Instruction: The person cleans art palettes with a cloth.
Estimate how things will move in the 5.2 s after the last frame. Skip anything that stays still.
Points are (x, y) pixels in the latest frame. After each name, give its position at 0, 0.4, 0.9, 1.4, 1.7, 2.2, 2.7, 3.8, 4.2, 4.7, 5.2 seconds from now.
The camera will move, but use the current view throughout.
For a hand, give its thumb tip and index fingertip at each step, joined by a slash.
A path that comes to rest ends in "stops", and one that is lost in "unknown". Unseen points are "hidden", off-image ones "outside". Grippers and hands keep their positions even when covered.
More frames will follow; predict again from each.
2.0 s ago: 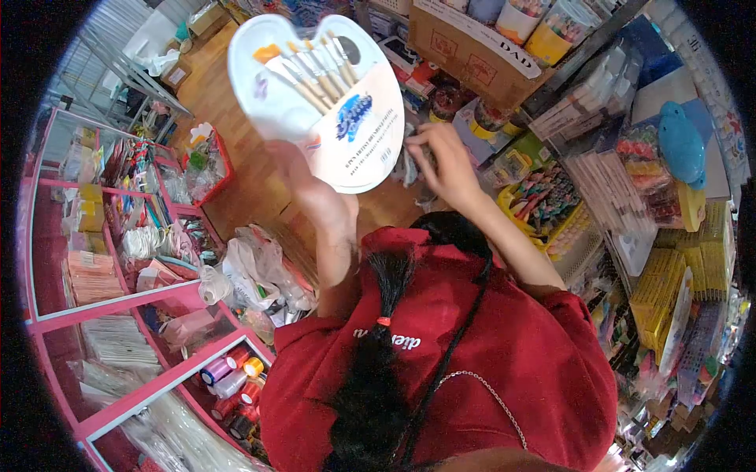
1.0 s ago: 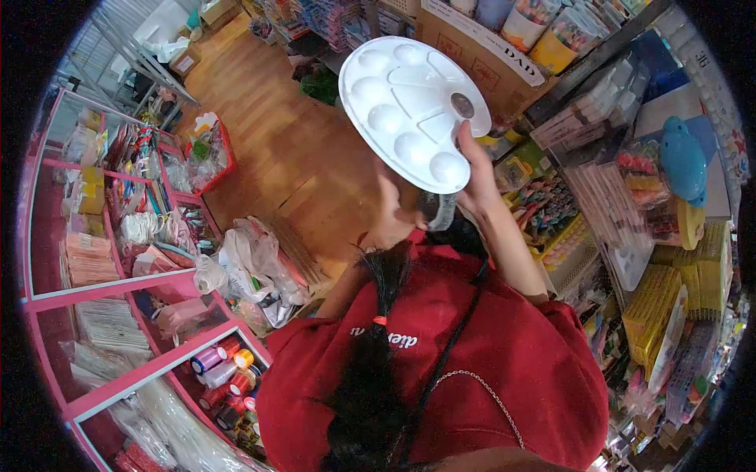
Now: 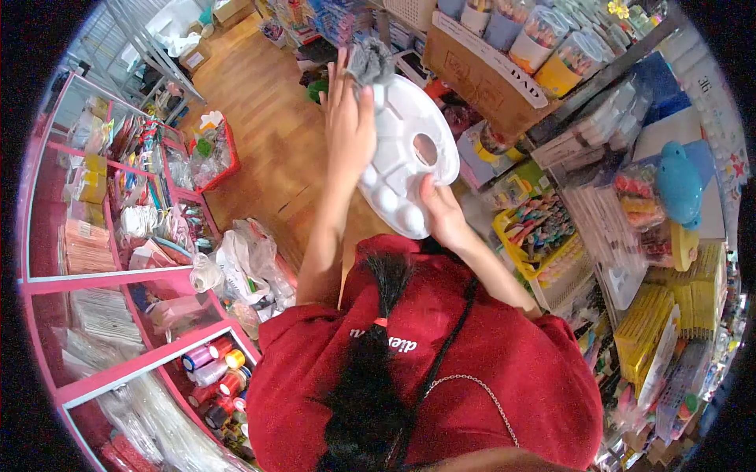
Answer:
oval white paint palette with round wells and brushes: (404, 156) (399, 125) (435, 148) (541, 245) (543, 299) (581, 325) (605, 340) (587, 378) (605, 343) (638, 367) (652, 306)
gray cleaning cloth: (370, 63) (426, 95) (473, 139) (532, 224) (571, 256) (578, 322) (584, 346) (589, 287) (563, 340) (623, 348) (619, 284)
left hand: (383, 97)/(363, 61) (432, 154)/(438, 110) (460, 198)/(472, 157) (502, 271)/(510, 237) (538, 296)/(546, 266) (565, 363)/(570, 339) (569, 384)/(563, 374) (573, 301)/(588, 275) (583, 325)/(581, 292) (605, 369)/(625, 373) (613, 314)/(626, 310)
right hand: (427, 171)/(405, 162) (437, 161)/(414, 162) (459, 197)/(444, 182) (542, 263)/(522, 241) (545, 307)/(535, 281) (574, 337)/(564, 311) (600, 344)/(586, 325) (584, 372)/(562, 358) (603, 373)/(597, 349) (618, 367)/(621, 350) (615, 378)/(614, 364)

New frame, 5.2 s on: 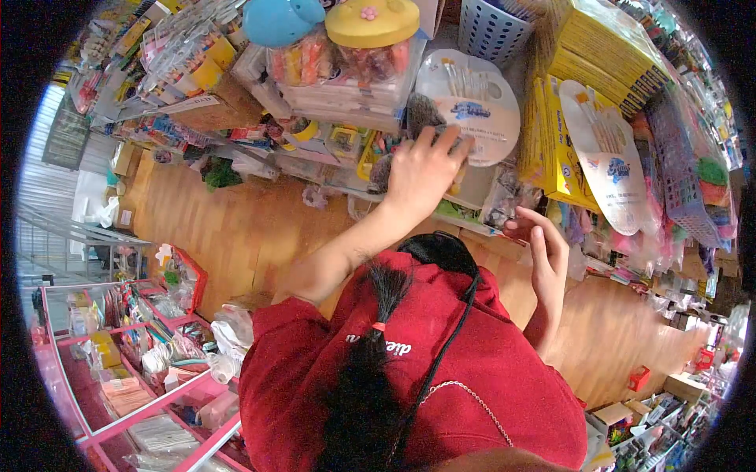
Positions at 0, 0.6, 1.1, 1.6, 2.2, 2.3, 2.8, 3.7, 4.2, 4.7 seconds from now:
heart-shaped white paint palette with brushes: (602, 153) (602, 153) (602, 155) (609, 153) (567, 136) (479, 135) (434, 180) (449, 165) (404, 202) (407, 168)
gray cleaning cloth: (416, 127) (442, 166) (441, 168) (446, 185) (505, 223) (503, 215) (444, 145) (432, 151) (426, 187) (429, 236)
left hand: (449, 160)/(467, 141) (445, 176)/(467, 140) (451, 185)/(467, 154) (456, 198)/(471, 169) (471, 266)/(496, 228) (495, 266)/(534, 236) (420, 167)/(445, 102) (381, 208)/(408, 154) (368, 194)/(376, 124) (444, 263)/(479, 237)
right hand: (534, 225)/(519, 210) (649, 204)/(664, 189) (626, 177)/(645, 141) (629, 175)/(653, 133) (622, 195)/(600, 168) (582, 190)/(547, 161) (516, 221)/(464, 202) (532, 205)/(499, 206) (475, 230)/(442, 222) (503, 202)/(457, 187)

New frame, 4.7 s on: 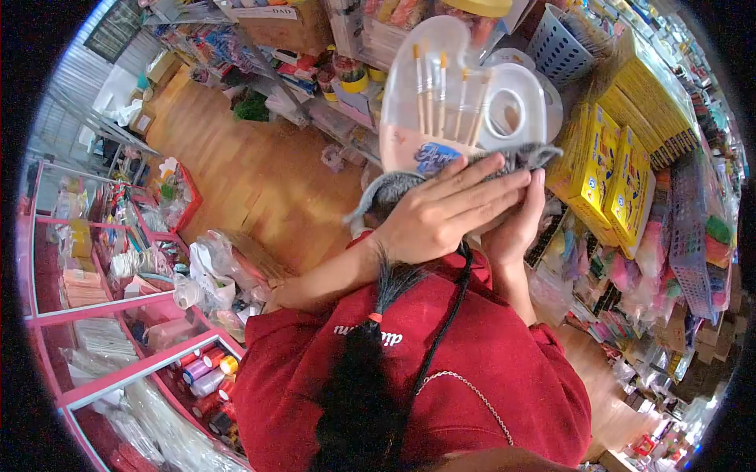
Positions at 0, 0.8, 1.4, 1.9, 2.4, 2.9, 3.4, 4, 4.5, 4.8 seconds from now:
heart-shaped white paint palette with brushes: (458, 124) (439, 136) (378, 174) (333, 189) (346, 170) (331, 179) (349, 156) (345, 157) (362, 163) (362, 147)
gray cleaning cloth: (467, 179) (413, 126) (322, 84) (351, 102) (390, 100) (336, 117) (364, 131) (377, 118) (388, 128) (357, 139)
left hand: (472, 211)/(513, 194) (380, 158)/(396, 129) (313, 107)/(317, 78) (334, 159)/(345, 141) (271, 153)/(274, 140) (323, 159)/(326, 137) (300, 144)/(336, 128) (284, 151)/(328, 126) (299, 151)/(345, 131) (302, 153)/(337, 138)
right hand: (540, 174)/(502, 149) (509, 156)/(479, 132) (438, 173)/(418, 150) (400, 146)/(368, 154) (412, 135)/(387, 136) (359, 154)/(368, 163) (355, 146)/(363, 101) (365, 129)/(344, 99) (376, 144)/(355, 113) (343, 204)/(311, 176)

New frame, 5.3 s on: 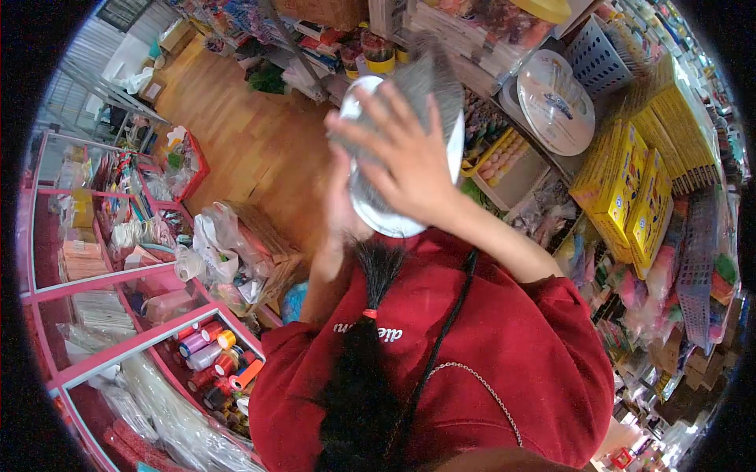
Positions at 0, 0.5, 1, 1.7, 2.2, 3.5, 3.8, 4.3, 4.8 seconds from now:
heart-shaped white paint palette with brushes: (399, 151) (373, 146) (352, 140) (344, 137) (323, 137) (299, 128) (308, 135) (262, 121) (342, 141)
gray cleaning cloth: (411, 120) (373, 109) (363, 103) (320, 86) (316, 74) (300, 114) (285, 94) (315, 144) (341, 84)
left hand: (325, 144)/(365, 124) (303, 149)/(339, 122) (287, 152)/(324, 126) (263, 144)/(301, 111) (255, 151)/(288, 122) (234, 154)/(261, 120) (245, 152)/(272, 126) (207, 170)/(233, 133) (298, 135)/(316, 121)
right hand: (366, 163)/(339, 124) (348, 118)/(326, 76) (353, 107)/(329, 68) (300, 121)/(266, 82) (313, 79)/(301, 34) (270, 151)/(234, 109) (252, 105)/(239, 66) (316, 149)/(296, 109) (298, 109)/(276, 67)

